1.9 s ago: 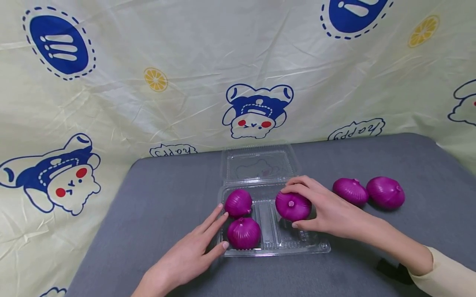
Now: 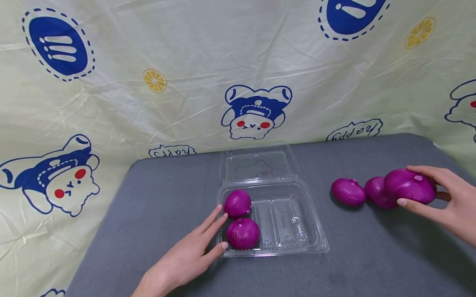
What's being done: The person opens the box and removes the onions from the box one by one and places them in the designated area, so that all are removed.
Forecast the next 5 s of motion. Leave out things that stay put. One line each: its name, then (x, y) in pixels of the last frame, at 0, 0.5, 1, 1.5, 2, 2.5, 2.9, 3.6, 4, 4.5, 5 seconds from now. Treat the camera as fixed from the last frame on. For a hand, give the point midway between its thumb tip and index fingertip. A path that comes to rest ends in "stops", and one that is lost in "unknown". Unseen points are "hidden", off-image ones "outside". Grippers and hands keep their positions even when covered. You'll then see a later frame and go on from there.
purple onion: (410, 187) (424, 182) (420, 186) (416, 187) stops
right hand: (407, 183) (424, 175) (426, 181) (423, 181) (425, 175) (388, 181) (333, 194) (286, 218) (266, 226) (249, 231) (247, 230)

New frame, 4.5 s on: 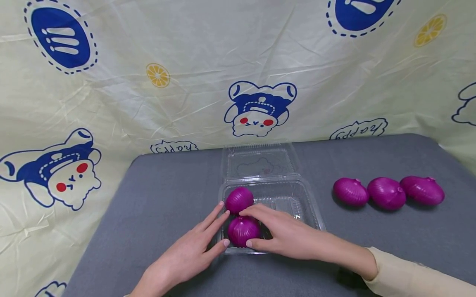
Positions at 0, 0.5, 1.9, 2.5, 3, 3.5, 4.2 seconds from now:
purple onion: (244, 231) (243, 231) (265, 217) (286, 208) (313, 209) (337, 212) (341, 236)
right hand: (251, 229) (248, 228) (276, 214) (300, 209) (326, 210) (348, 211) (364, 225)

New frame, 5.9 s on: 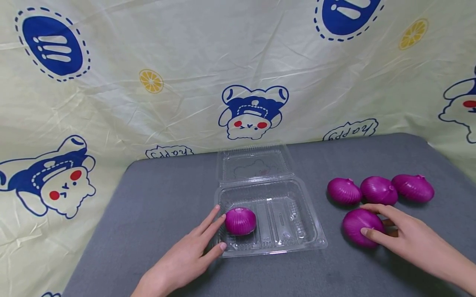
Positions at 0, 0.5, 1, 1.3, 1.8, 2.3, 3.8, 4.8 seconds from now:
purple onion: (240, 222) (240, 222) (240, 222) (240, 222) (240, 222) (240, 222) (235, 221) (255, 220)
right hand: (364, 217) (368, 214) (366, 215) (363, 208) (321, 210) (290, 215) (245, 220) (259, 220)

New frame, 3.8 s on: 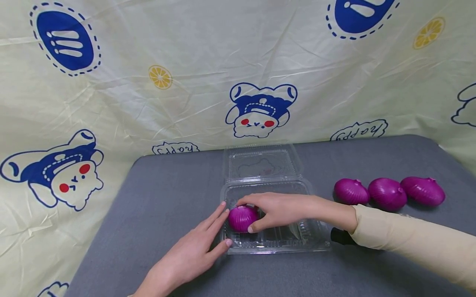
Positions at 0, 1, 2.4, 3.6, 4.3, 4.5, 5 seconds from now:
purple onion: (243, 219) (263, 219) (314, 202) (378, 209) (422, 214) (431, 219) (424, 231)
right hand: (250, 218) (265, 219) (315, 205) (380, 209) (419, 207) (424, 212) (422, 224)

